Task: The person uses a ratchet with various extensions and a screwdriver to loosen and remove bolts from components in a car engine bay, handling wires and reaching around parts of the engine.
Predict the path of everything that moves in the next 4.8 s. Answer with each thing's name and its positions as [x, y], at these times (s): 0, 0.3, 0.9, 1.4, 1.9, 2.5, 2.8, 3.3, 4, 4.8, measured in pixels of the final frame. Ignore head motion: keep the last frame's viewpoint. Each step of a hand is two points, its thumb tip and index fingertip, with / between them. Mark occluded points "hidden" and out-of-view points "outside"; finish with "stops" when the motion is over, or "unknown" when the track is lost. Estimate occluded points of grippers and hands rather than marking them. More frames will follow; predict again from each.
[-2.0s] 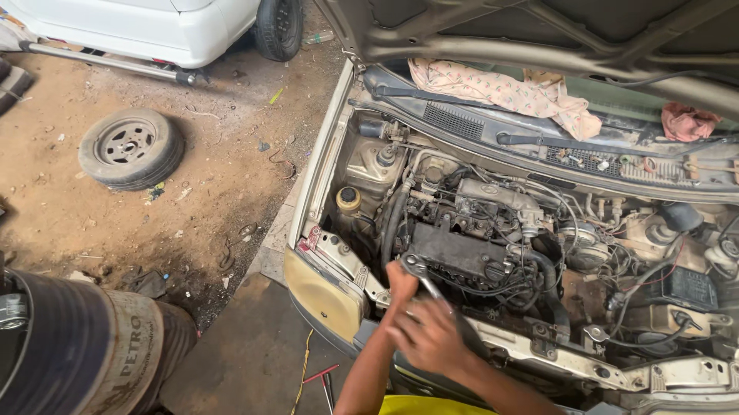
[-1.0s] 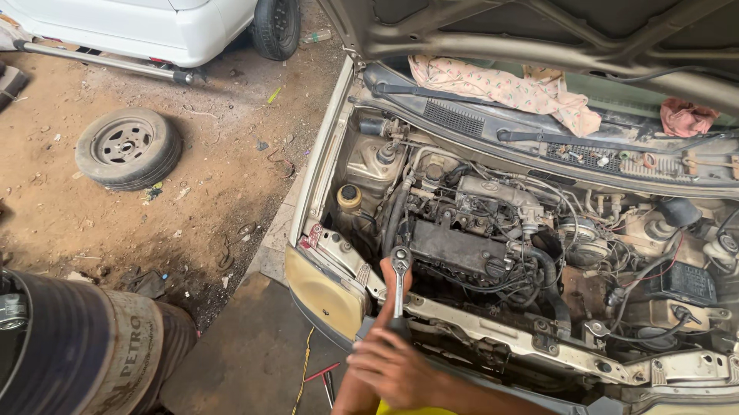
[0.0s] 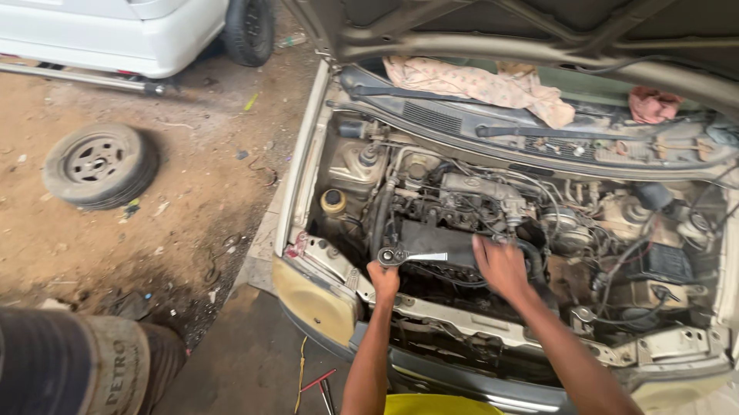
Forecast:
chrome ratchet with black grip and extension: [430, 257] [411, 303] [419, 278] [426, 259] [375, 300] [374, 212] [408, 253] [339, 277] [387, 229] [380, 272]
left hand: [395, 259]/[394, 264] [400, 261]/[399, 266] [396, 264]/[390, 267] [395, 258]/[396, 257] [399, 263]/[396, 270] [372, 242]/[358, 239] [380, 245]/[376, 248] [373, 246]/[368, 249] [368, 246]/[366, 240] [391, 269]/[387, 271]
right hand: [474, 246]/[478, 246] [437, 357]/[435, 337] [290, 238]/[291, 237] [465, 240]/[466, 249] [311, 373]/[310, 347] [390, 165]/[390, 166] [450, 253]/[450, 251] [279, 346]/[279, 333] [413, 199]/[424, 202] [286, 260]/[273, 251]

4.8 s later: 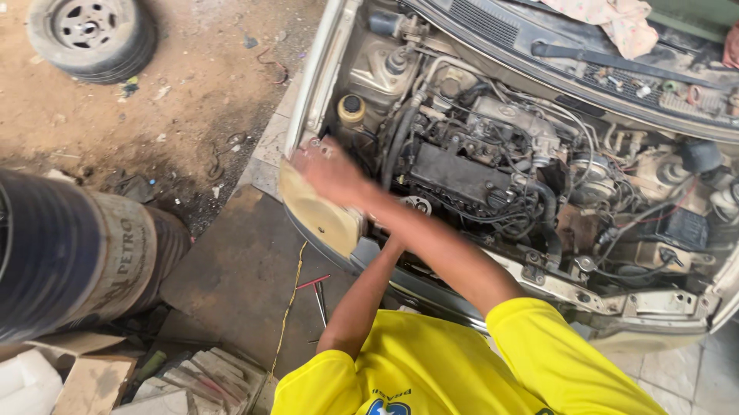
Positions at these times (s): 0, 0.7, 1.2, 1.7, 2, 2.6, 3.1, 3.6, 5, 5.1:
chrome ratchet with black grip and extension: [413, 206] [419, 217] [363, 231] [353, 194] [360, 178] [374, 163] [387, 150] [392, 147] [440, 285] [435, 278]
small dark bolt: hidden hidden hidden hidden hidden hidden hidden hidden [465, 265] [486, 255]
left hand: [425, 206]/[420, 207] [396, 195]/[396, 197] [398, 192]/[394, 197] [404, 195]/[397, 193] [409, 197]/[402, 196] [412, 195]/[403, 198] [401, 183]/[395, 194] [400, 180]/[392, 191] [440, 319]/[430, 311] [435, 312]/[422, 311]
right hand: [318, 181]/[307, 170] [453, 255]/[465, 230] [308, 299]/[308, 288] [265, 214]/[277, 206] [277, 168]/[281, 167] [319, 107]/[326, 112] [353, 73]/[361, 83] [376, 65]/[378, 75] [467, 267]/[462, 271] [480, 257]/[479, 253]

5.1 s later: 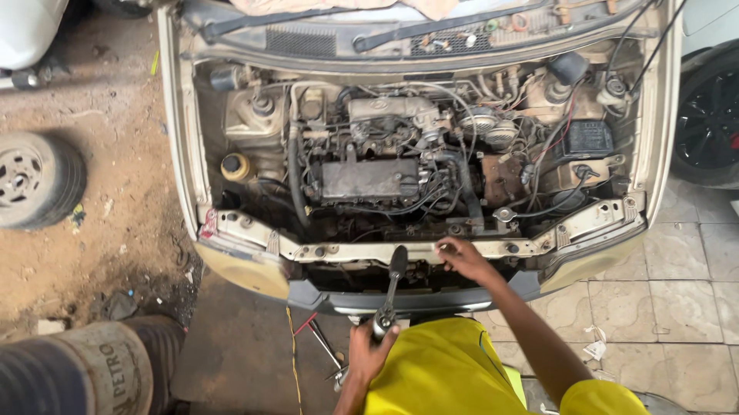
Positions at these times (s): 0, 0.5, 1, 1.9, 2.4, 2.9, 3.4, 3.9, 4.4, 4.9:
chrome ratchet with black grip and extension: [391, 292] [374, 290] [366, 284] [388, 281] [384, 280] [356, 281] [339, 285] [335, 289] stops
small dark bolt: [442, 249] hidden hidden hidden [409, 208] [400, 194] [381, 206] stops
left hand: [398, 327]/[388, 328] [377, 320]/[368, 318] [376, 306]/[361, 310] [390, 306]/[376, 295] [389, 309]/[382, 306] [365, 311]/[352, 304] [346, 312]/[334, 308] [341, 315]/[334, 314] stops
right hand: [437, 253]/[436, 249] [531, 91]/[523, 83] [542, 17]/[547, 18] [463, 116]/[457, 112] [409, 208]/[407, 203] [401, 197]/[402, 187] [378, 205]/[374, 200] [387, 210]/[373, 207] [372, 212]/[379, 205] [377, 213]/[374, 213]

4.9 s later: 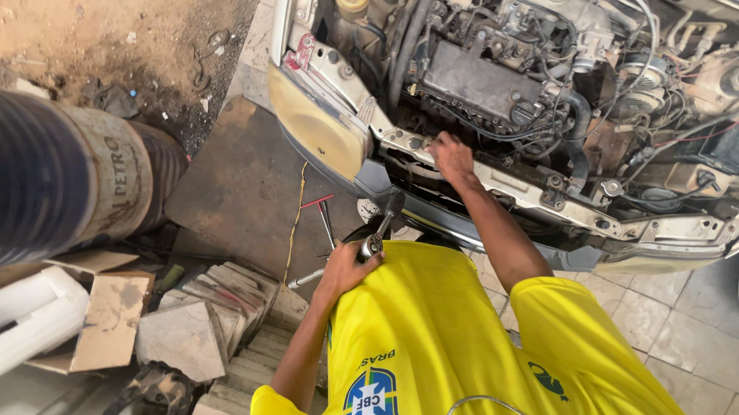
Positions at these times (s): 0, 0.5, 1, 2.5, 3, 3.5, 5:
chrome ratchet with black grip and extension: [382, 227] [385, 233] [382, 235] [392, 225] [406, 218] [408, 215] [423, 230]
left hand: [383, 255]/[372, 250] [383, 259]/[374, 257] [381, 262]/[372, 259] [397, 248]/[387, 254] [407, 242]/[395, 236] [409, 239]/[397, 233] [427, 253]/[413, 239]
right hand: [433, 150]/[429, 148] [431, 152]/[439, 146] [423, 201]/[430, 192] unknown

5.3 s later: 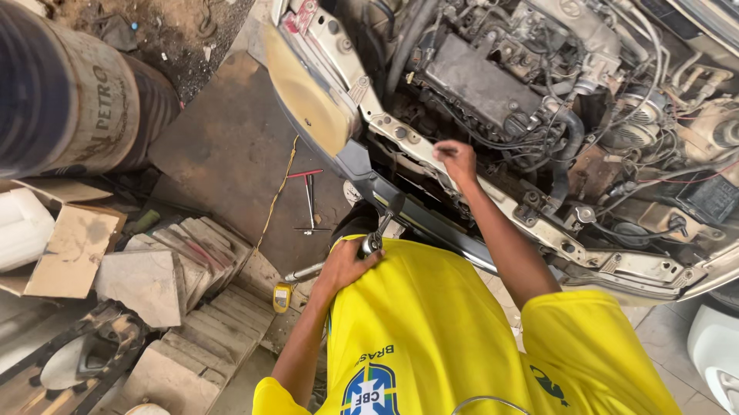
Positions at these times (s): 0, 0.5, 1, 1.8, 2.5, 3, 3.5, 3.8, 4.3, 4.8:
small dark bolt: [447, 152] [436, 143] hidden hidden hidden [426, 144] [429, 140] hidden hidden hidden
right hand: [434, 153]/[435, 146] [436, 146]/[432, 138] [427, 147]/[425, 144] [430, 147]/[431, 142] [429, 147]/[427, 137] [426, 152]/[432, 141] [430, 148]/[429, 143] [439, 150]/[425, 145] [437, 149]/[425, 142] [458, 174]/[462, 170]

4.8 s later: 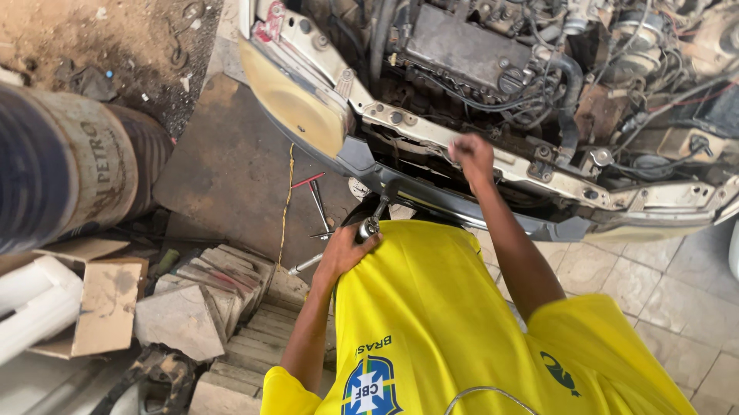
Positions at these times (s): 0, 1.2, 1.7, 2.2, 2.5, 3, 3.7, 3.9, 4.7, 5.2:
chrome ratchet with black grip and extension: [378, 213] [382, 229] [382, 225] [380, 226] [380, 225] [379, 225] [379, 224] [382, 224] [479, 237] [499, 284]
small dark bolt: hidden [484, 214] [480, 193] [476, 192] [477, 193] [472, 192] [472, 192] hidden hidden hidden
left hand: [381, 237]/[371, 229] [380, 252]/[369, 241] [377, 249]/[364, 248] [374, 250]/[358, 252] [375, 250]/[359, 251] [375, 249]/[359, 248] [374, 248]/[356, 249] [379, 250]/[363, 247] [470, 237]/[467, 217] [477, 234]/[474, 224]
right hand: [450, 149]/[453, 144] [480, 212]/[486, 210] [478, 191]/[483, 191] [481, 190]/[481, 190] [482, 190]/[475, 188] [478, 188]/[474, 187] [479, 192]/[473, 188] [475, 192]/[475, 192] [463, 248]/[461, 262] [473, 306]/[485, 293]

